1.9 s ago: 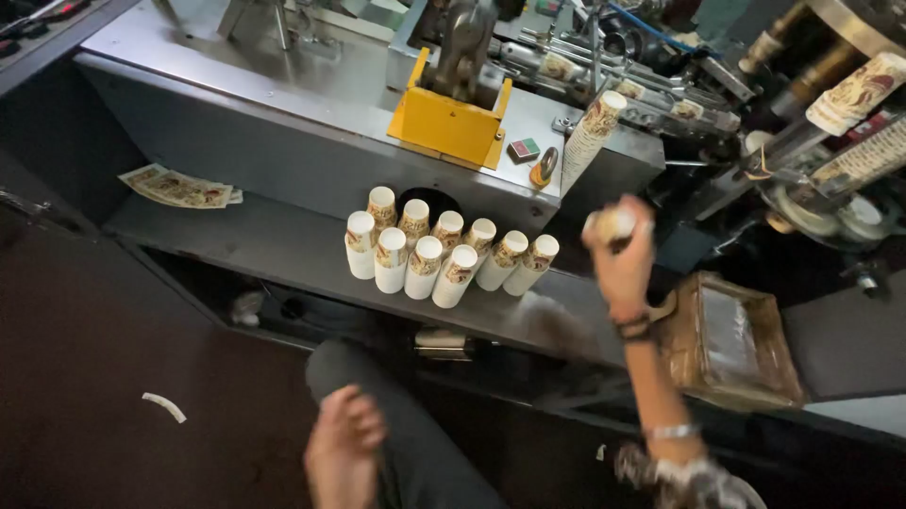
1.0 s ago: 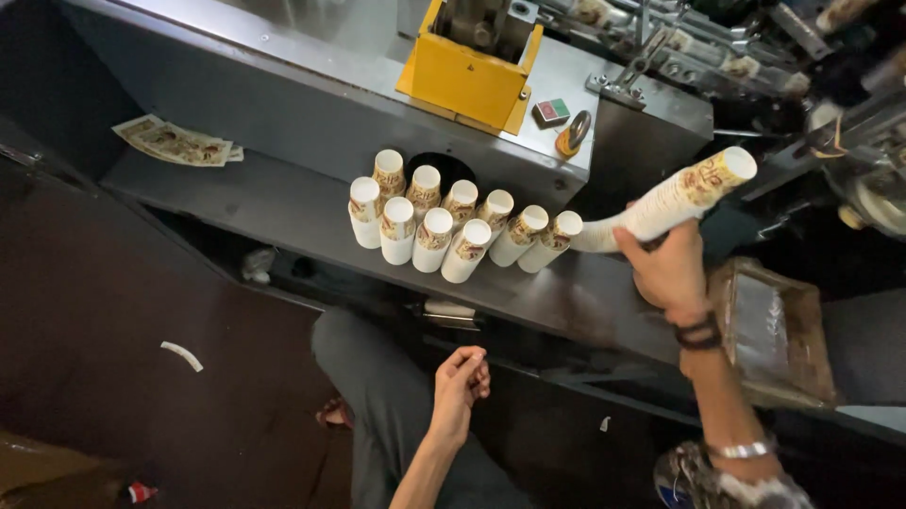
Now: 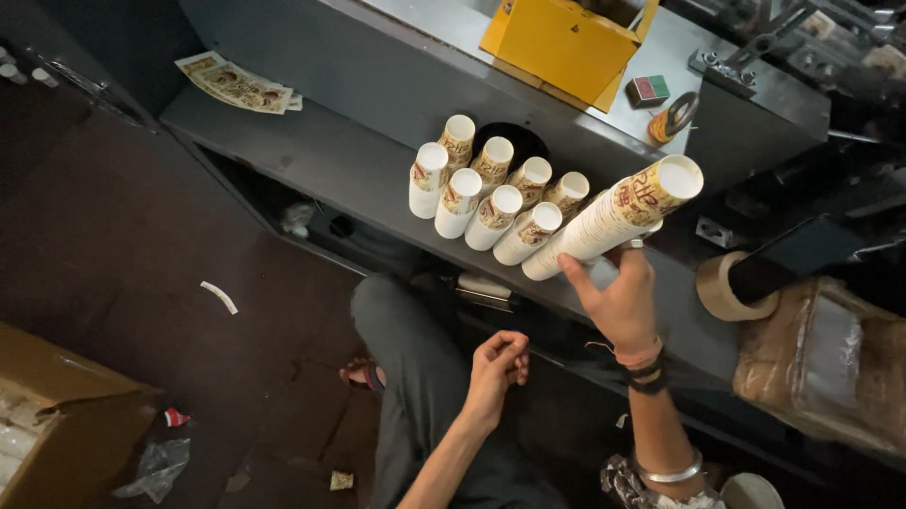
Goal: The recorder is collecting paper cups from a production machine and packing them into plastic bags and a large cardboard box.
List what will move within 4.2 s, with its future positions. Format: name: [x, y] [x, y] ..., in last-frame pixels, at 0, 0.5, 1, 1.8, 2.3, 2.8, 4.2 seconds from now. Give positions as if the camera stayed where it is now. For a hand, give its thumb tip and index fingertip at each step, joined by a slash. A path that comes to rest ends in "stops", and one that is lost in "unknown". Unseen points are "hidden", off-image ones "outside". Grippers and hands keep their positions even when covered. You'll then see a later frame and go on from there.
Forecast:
stack of printed paper cups: [612, 221] [729, 215] [623, 272] [702, 260] [675, 280] [745, 304] [745, 304]
stack of printed paper cups: hidden hidden hidden [592, 272] [592, 272] [608, 282] [690, 291]
right hand: [562, 259]/[585, 236] [610, 259]/[648, 216] [594, 287]/[627, 249] [647, 274]/[704, 229] [655, 278]/[726, 257] [591, 289]/[621, 279] [680, 301]/[717, 275]

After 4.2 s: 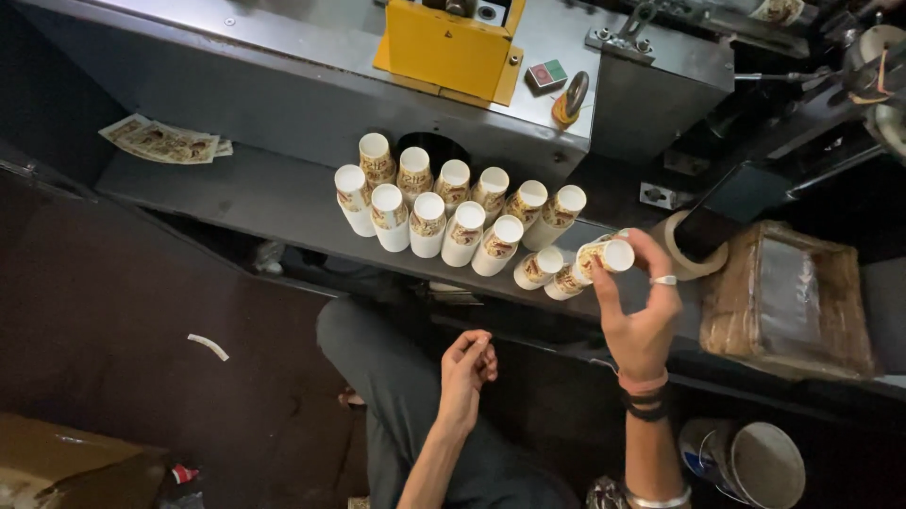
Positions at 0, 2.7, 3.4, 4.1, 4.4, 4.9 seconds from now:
stack of printed paper cups: [600, 259] [540, 263] stops
stack of printed paper cups: hidden [345, 412] [541, 374] [502, 391] stops
stack of printed paper cups: hidden hidden hidden [577, 276] [578, 277] [596, 240]
left hand: [482, 335]/[490, 342] [294, 338]/[321, 312] [513, 439]/[525, 351] [500, 401]/[506, 340] stops
right hand: [596, 269]/[625, 237] [478, 471]/[458, 440] [571, 337]/[559, 311] [548, 294]/[579, 269] [546, 297]/[586, 265] [562, 268]/[589, 245]

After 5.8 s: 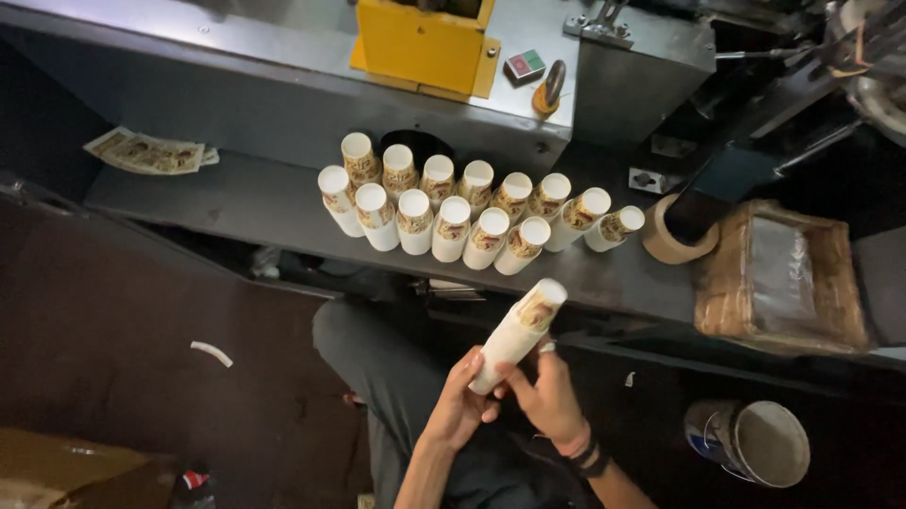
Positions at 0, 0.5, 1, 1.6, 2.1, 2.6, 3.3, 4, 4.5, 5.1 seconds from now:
stack of printed paper cups: [614, 228] [614, 228] [619, 233] [623, 237] [586, 273] [590, 260] [590, 260] [590, 260] [590, 260] [608, 244]
stack of printed paper cups: [515, 336] [489, 359] [494, 374] hidden hidden hidden hidden hidden hidden hidden
stack of printed paper cups: hidden hidden hidden hidden hidden hidden hidden [424, 389] [491, 411] [482, 413]
left hand: [475, 352]/[494, 357] [472, 350]/[495, 347] [470, 350]/[502, 344] [484, 352]/[504, 337] [487, 354]/[505, 340] [491, 338]/[512, 327] [507, 294]/[538, 282] [345, 354]/[348, 322] [509, 440]/[477, 381] [498, 428]/[467, 376]
right hand: [500, 362]/[514, 335] [535, 278]/[560, 261] [482, 387]/[490, 358] [592, 247]/[618, 234] [552, 289]/[582, 277] [680, 257]/[718, 204] outside [490, 415]/[491, 362] [505, 365]/[496, 338] [591, 254]/[638, 219]

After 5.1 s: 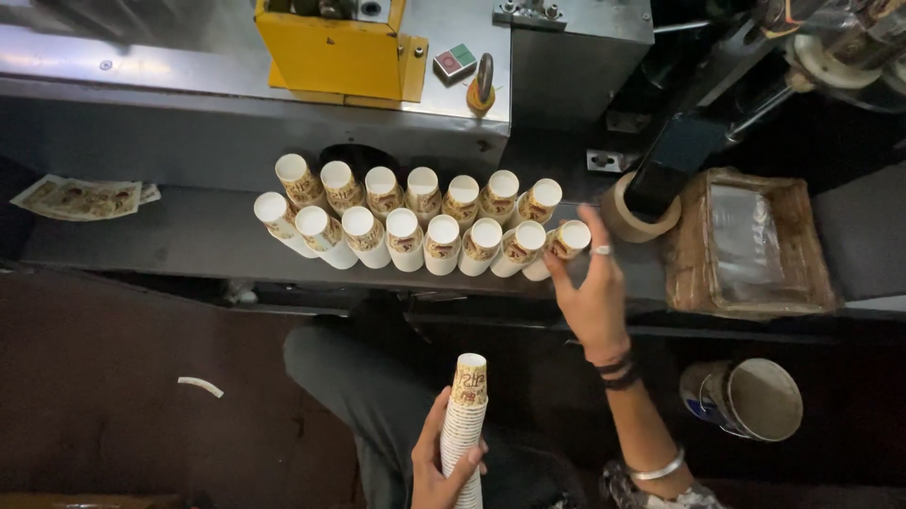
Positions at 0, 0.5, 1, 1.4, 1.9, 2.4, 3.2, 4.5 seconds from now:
stack of printed paper cups: [561, 246] [565, 227] stops
stack of printed paper cups: [464, 427] [463, 432] [469, 428] [514, 386] [484, 372] [484, 375] [551, 344] [573, 275]
stack of printed paper cups: hidden hidden hidden hidden [558, 277] [554, 277] [542, 267] [542, 267]
left hand: [480, 442]/[447, 388] [474, 460]/[437, 407] [460, 476]/[443, 435] [516, 390]/[509, 352] [481, 364]/[486, 337] [478, 363]/[491, 342] [443, 352]/[474, 335] [443, 328]/[455, 348]
right hand: [549, 255]/[592, 212] [547, 280]/[584, 246] [477, 417]/[468, 377] [556, 342]/[565, 297] [538, 293]/[570, 272] [541, 284]/[583, 251] [527, 358]/[547, 326] outside

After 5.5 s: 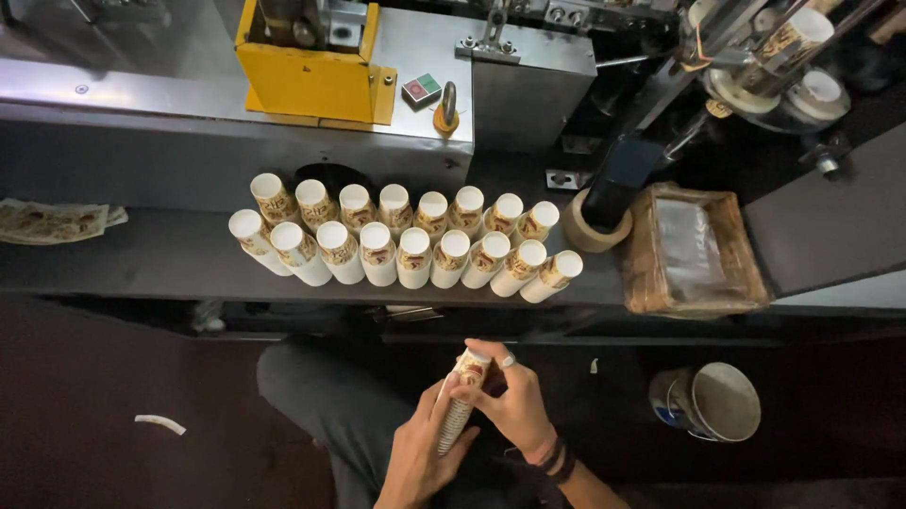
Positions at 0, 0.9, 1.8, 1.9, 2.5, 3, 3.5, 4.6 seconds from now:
stack of printed paper cups: [551, 276] [561, 250] stops
stack of printed paper cups: [460, 396] [438, 403] [498, 376] [510, 366] [473, 376] [568, 333] [580, 252] [562, 224]
left hand: [474, 433]/[451, 370] [459, 423]/[431, 381] [460, 367]/[491, 362] [462, 365]/[491, 359] [460, 364]/[476, 353] [471, 367]/[488, 354] stops
right hand: [458, 388]/[474, 341] [539, 272]/[568, 246] [484, 390]/[490, 355] [500, 375]/[506, 343] [536, 316]/[566, 287] [551, 333]/[570, 313] [579, 285]/[597, 256] [698, 292]/[705, 278]

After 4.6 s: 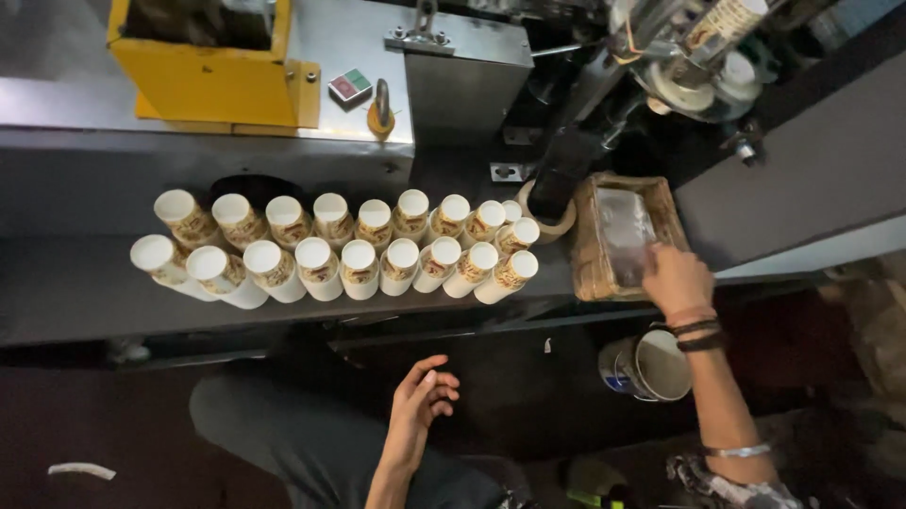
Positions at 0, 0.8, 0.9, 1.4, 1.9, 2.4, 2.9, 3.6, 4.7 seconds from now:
clear plastic bag: [626, 233] [632, 228] [632, 229] [652, 223] [660, 304] outside [324, 491] outside [307, 503]
left hand: [433, 371]/[447, 360] [433, 369]/[447, 360] [433, 369]/[447, 360] [433, 368]/[448, 360] [446, 387]/[467, 371] outside [299, 485]/[302, 475] [296, 508]/outside [341, 486]/[344, 475]
right hand: [644, 263]/[649, 249] [654, 238]/[666, 220] [637, 250]/[653, 223] [679, 226]/[683, 222] [638, 317]/[632, 318] [382, 460]/[368, 473] [335, 474]/[339, 492] [344, 451]/[341, 457] [342, 443]/[333, 448]

